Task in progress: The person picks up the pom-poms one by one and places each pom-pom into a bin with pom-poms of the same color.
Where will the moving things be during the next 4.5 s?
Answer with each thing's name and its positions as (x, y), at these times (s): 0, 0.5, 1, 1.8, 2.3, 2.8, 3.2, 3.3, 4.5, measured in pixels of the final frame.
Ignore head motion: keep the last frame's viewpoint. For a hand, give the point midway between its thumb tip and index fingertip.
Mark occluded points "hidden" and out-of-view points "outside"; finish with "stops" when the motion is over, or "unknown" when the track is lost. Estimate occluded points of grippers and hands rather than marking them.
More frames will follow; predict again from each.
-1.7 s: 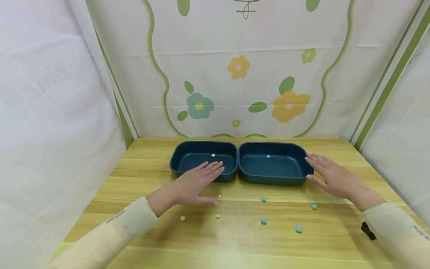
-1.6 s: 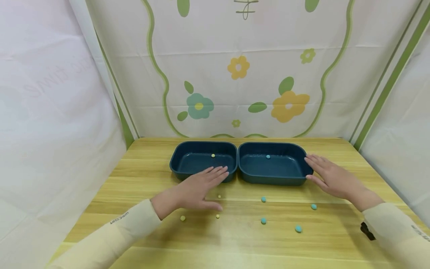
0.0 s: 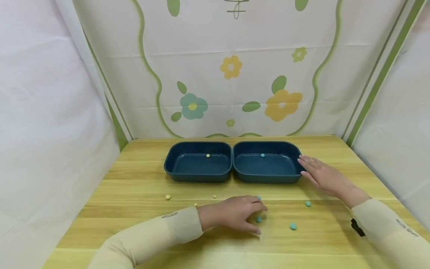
teal pom-pom: (259, 219) (259, 219) (259, 219) (259, 218) (259, 217) (260, 212) (259, 202) (258, 200) (256, 159)
left hand: (266, 224) (265, 222) (264, 221) (262, 221) (262, 221) (264, 216) (262, 205) (261, 203) (259, 161)

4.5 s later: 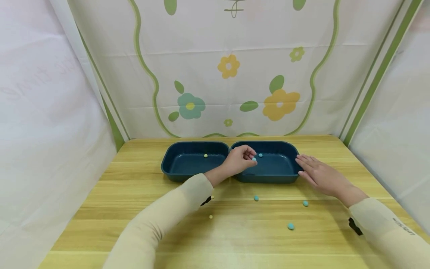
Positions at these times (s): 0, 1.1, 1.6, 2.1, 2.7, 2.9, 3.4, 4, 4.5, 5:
teal pom-pom: (254, 159) (249, 152) (248, 152) (256, 156) stops
left hand: (257, 161) (251, 152) (250, 152) (253, 152) (257, 154) (257, 156) (259, 171) (262, 189) (262, 196) (262, 198)

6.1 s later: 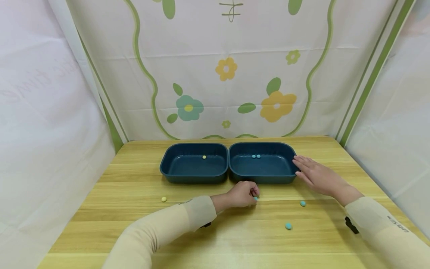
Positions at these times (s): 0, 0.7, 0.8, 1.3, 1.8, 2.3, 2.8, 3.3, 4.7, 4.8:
teal pom-pom: (255, 199) (256, 196) (256, 196) (260, 193) (260, 182) (255, 169) (248, 157) (246, 154) (261, 158) (261, 158)
left hand: (258, 201) (258, 200) (259, 200) (262, 196) (263, 185) (257, 170) (251, 158) (248, 155) (257, 160) (259, 162)

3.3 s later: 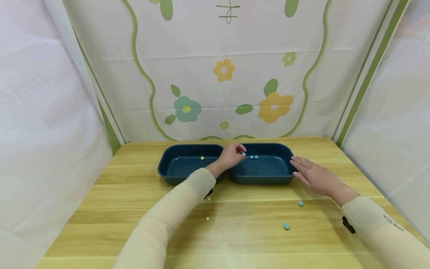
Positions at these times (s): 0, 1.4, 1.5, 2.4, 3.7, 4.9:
teal pom-pom: (244, 155) (259, 159) stops
left hand: (246, 156) (255, 161) (256, 162) (279, 189) (292, 227) (288, 228)

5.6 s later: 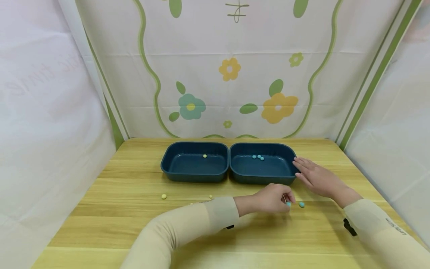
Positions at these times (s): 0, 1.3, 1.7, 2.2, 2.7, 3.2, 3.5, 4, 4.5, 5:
teal pom-pom: (288, 205) (259, 157) (258, 157) (266, 171) stops
left hand: (292, 209) (263, 158) (260, 158) (260, 159) (262, 160) (272, 166) (280, 172) (295, 194) (306, 208) (311, 209)

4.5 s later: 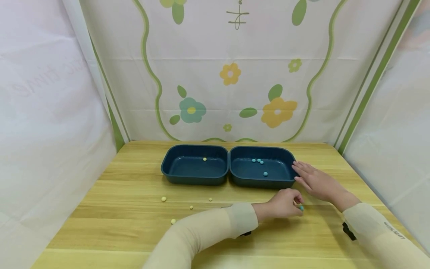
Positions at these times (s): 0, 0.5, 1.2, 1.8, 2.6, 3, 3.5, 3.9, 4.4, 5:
teal pom-pom: (302, 208) (302, 209) (302, 209) (302, 209) (303, 208) (298, 198) (285, 179) (270, 166) (260, 159) (257, 158)
left hand: (305, 211) (310, 212) (307, 213) (304, 214) (306, 211) (301, 201) (289, 182) (274, 167) (263, 160) (259, 159)

